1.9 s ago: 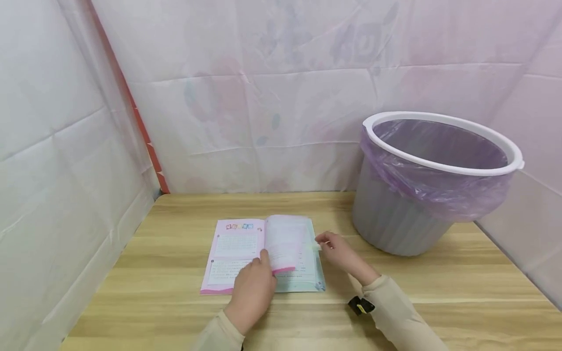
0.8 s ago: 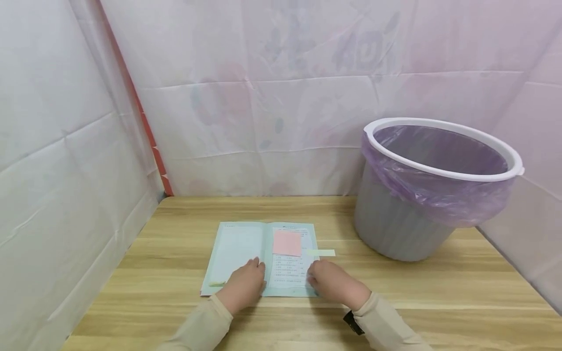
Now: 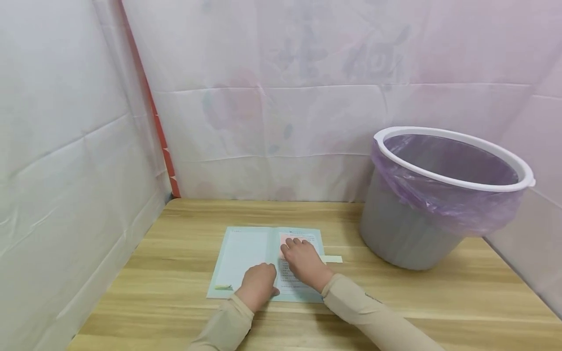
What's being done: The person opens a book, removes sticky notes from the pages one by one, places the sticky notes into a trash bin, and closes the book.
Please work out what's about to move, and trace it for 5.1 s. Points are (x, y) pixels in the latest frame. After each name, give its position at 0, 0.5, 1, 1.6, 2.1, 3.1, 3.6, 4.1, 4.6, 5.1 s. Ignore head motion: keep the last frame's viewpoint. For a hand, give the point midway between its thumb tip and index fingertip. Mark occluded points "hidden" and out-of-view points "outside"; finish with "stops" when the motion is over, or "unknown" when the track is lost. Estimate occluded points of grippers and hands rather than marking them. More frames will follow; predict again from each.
pink square sticky note: (289, 240) (289, 240) (295, 234) (304, 226) (348, 188) hidden hidden hidden hidden hidden
right hand: (298, 260) (305, 249) (314, 241) (326, 232) (370, 193) (477, 160) (357, 233) (346, 264) (341, 259) (338, 259)

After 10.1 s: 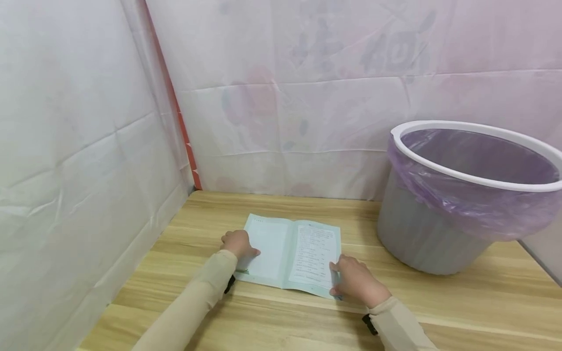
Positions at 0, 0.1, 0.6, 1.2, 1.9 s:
left hand: (259, 253) (260, 252) (257, 248) (260, 230) unknown

